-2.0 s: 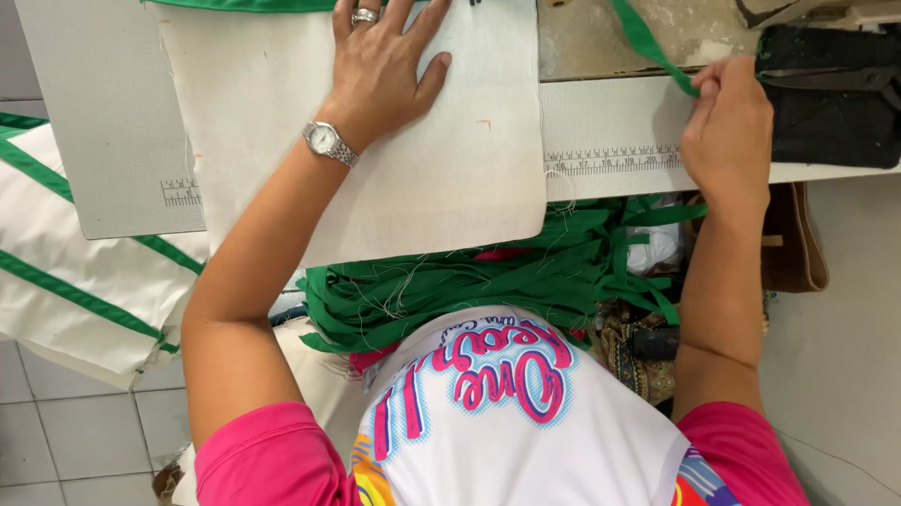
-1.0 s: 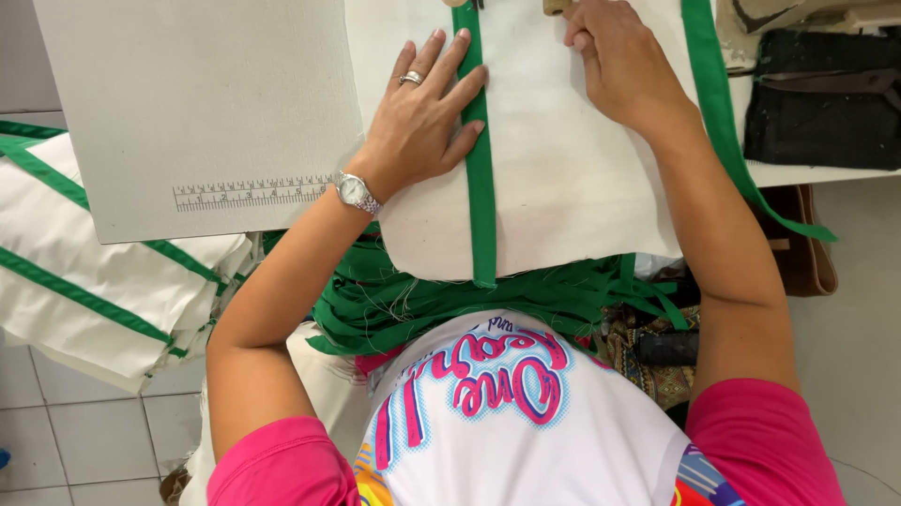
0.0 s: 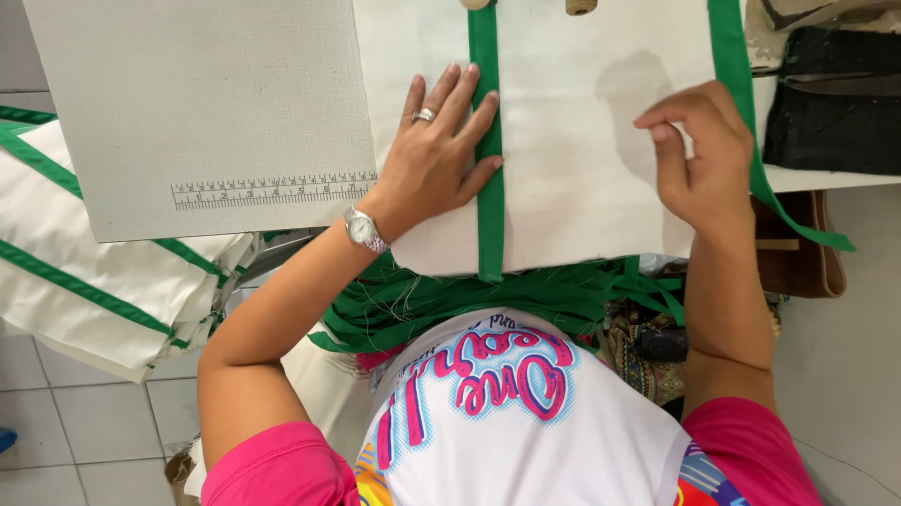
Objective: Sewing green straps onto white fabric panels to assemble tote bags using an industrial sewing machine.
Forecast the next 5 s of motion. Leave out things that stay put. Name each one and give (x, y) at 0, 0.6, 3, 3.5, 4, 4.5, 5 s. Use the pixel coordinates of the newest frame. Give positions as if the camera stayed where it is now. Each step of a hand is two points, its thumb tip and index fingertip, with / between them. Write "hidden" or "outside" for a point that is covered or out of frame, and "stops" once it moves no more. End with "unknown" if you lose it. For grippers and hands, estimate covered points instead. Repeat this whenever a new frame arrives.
white fabric panel: (542, 124) (546, 99) (403, 33) (395, 154) (406, 163) (405, 151) (411, 164)
long green strap: (489, 148) (487, 140) (759, 28) (442, 212) (451, 237) (430, 249) (427, 321)
left hand: (503, 158)/(496, 98) (500, 101)/(488, 47) (366, 10)/(339, 6) (401, 222)/(388, 194) (435, 296)/(421, 290) (288, 379)/(272, 371) (280, 484)/(232, 433)
right hand: (664, 117)/(642, 125) (855, 46)/(853, 35) (742, 168)/(741, 156) (493, 244)/(485, 195) (505, 208)/(494, 170) (494, 182)/(488, 146) (469, 251)/(439, 208)

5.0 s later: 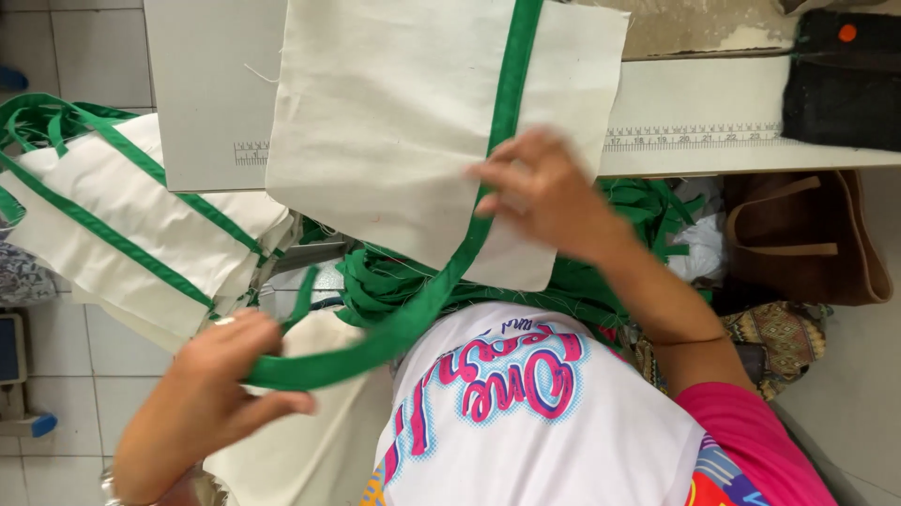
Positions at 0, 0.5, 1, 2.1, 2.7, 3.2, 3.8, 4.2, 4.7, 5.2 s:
white fabric panel: (443, 134) (464, 133) (464, 133) (464, 133) (464, 133) (461, 122) (466, 113) (505, 109) (543, 103) (564, 104)
long green strap: (450, 274) (411, 353) (435, 294) (545, 175) (533, 212) (531, 199) (535, 210) (582, 213) (619, 204) (629, 209)
left hand: (307, 410)/(268, 365) (349, 336)/(317, 350) (185, 335)/(157, 359) (430, 163)/(379, 143) (383, 48)/(384, 45) (398, 58)/(396, 28) (404, 71)/(402, 32) (437, 74)/(429, 34) (482, 60)/(472, 20) (483, 63)/(489, 23)
right hand: (491, 212)/(466, 175) (482, 353)/(478, 343) (671, 240)/(630, 246) (454, 200)/(449, 203) (415, 193)/(394, 165) (409, 190)/(396, 191) (513, 32)/outside (541, 20)/outside (558, 4)/outside (514, 68)/(515, 34)

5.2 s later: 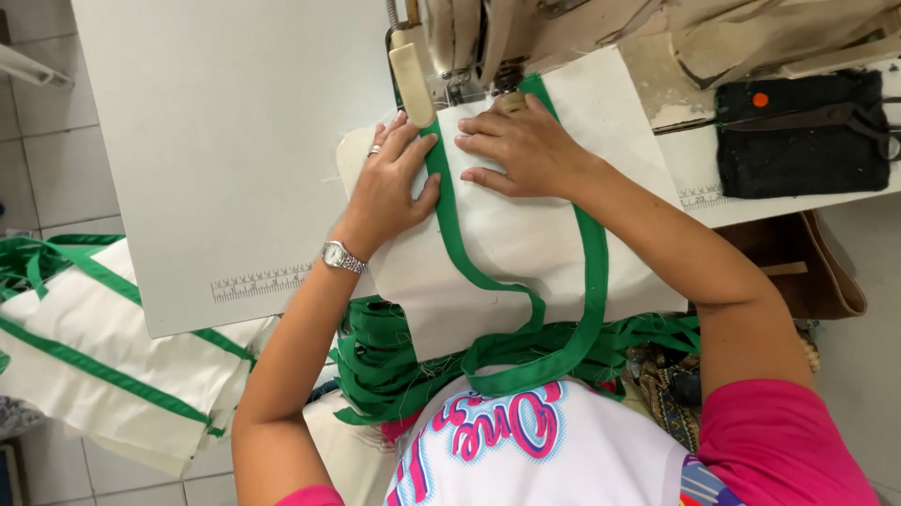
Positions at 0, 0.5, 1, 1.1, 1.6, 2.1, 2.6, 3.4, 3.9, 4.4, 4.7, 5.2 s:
long green strap: (595, 288) (589, 276) (579, 280) (584, 282) (603, 287) (598, 290) (594, 285) (594, 280) (588, 280) (589, 279) (593, 280) (592, 290)
left hand: (434, 174)/(433, 141) (440, 175)/(444, 135) (439, 171)/(439, 137) (440, 171)/(439, 138) (446, 168)/(443, 134) (445, 170)/(443, 139) (437, 166)/(443, 137) (470, 164)/(452, 129) (464, 167)/(446, 128) (461, 164)/(443, 121) (464, 165)/(446, 126) (453, 161)/(441, 145)
right hand: (464, 172)/(460, 142) (470, 158)/(462, 129) (470, 156)/(458, 125) (472, 156)/(461, 125) (476, 155)/(467, 125) (480, 155)/(475, 129) (483, 155)/(478, 130) (496, 144)/(490, 122) unknown

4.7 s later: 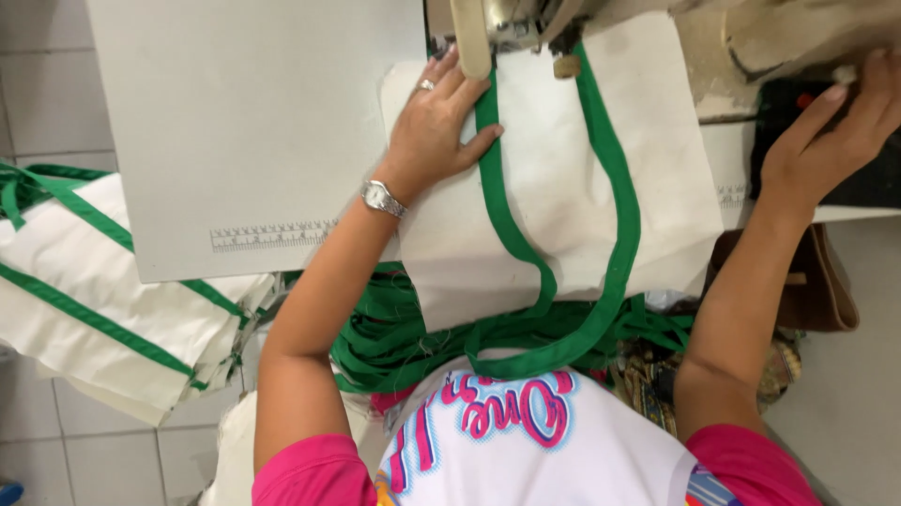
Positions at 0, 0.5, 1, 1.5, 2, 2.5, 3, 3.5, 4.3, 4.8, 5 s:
white fabric panel: (552, 176) (553, 191) stops
long green strap: (621, 264) (618, 274) stops
left hand: (501, 129)/(488, 85) (490, 123)/(480, 105) (478, 119)/(470, 118) (479, 123)/(470, 121) stops
right hand: (833, 93)/(860, 53) (837, 101)/(837, 100) (800, 122)/(784, 95) (798, 114)/(784, 95) (796, 97)/(791, 97) (796, 97)/(790, 98) (797, 102)/(787, 96) (798, 107)/(786, 95) (803, 116)/(788, 95) (803, 115)/(788, 97) (807, 114)/(795, 94)

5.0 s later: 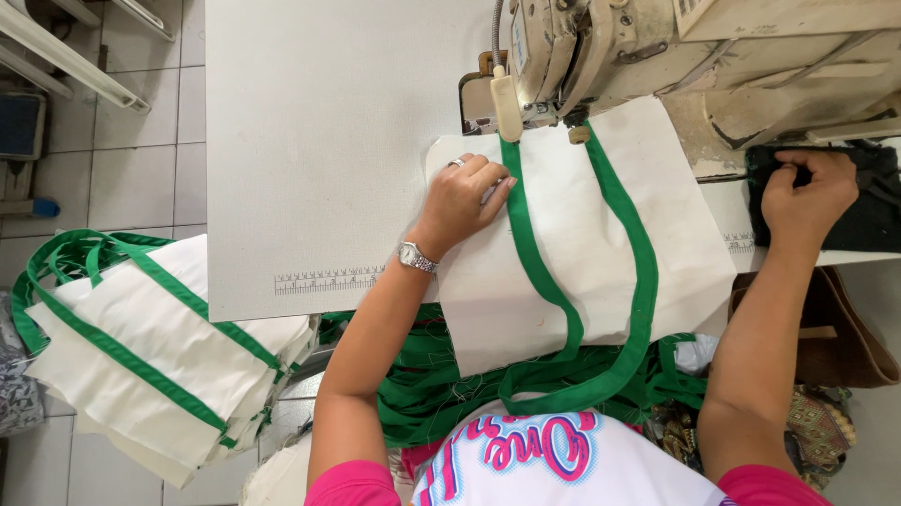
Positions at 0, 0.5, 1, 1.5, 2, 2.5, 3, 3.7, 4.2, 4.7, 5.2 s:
dark metal scissors: (866, 180) (866, 180) (866, 180) (866, 180) (866, 180) (840, 176) (708, 160) (673, 145) (687, 134) (877, 178) (862, 182)
left hand: (509, 179)/(501, 183) (508, 178)/(500, 183) (509, 178)/(501, 183) (524, 198)/(513, 197) (558, 192)/(585, 166) (559, 181)/(587, 155) (560, 184)/(579, 161) (574, 189)/(568, 181) (572, 189)/(572, 170) (558, 172)/(557, 172) (559, 175)/(555, 176)
right hand: (794, 171)/(780, 155) (799, 164)/(793, 149) (803, 165)/(800, 148) (820, 203)/(796, 167) (803, 178)/(780, 157) (803, 168)/(790, 155) (701, 162)/(694, 148) (556, 133)/(599, 146) (661, 128)/(677, 133) (807, 148)/(772, 141) (781, 153)/(795, 135)

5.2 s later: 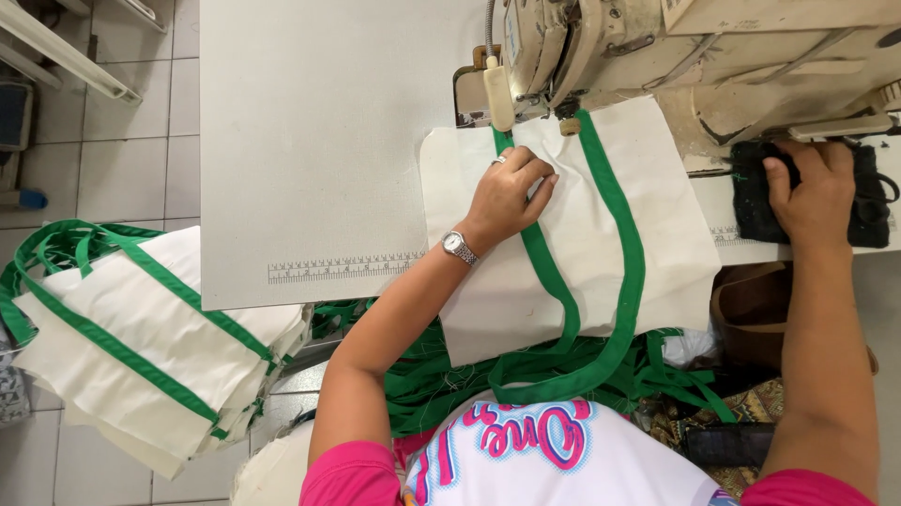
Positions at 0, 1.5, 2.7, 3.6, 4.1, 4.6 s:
dark metal scissors: (847, 186) (822, 176) stops
left hand: (552, 175)/(548, 177) (529, 156)/(527, 170) stops
right hand: (770, 156)/(784, 138) (552, 170)/(555, 135) (595, 140)/(588, 150) stops

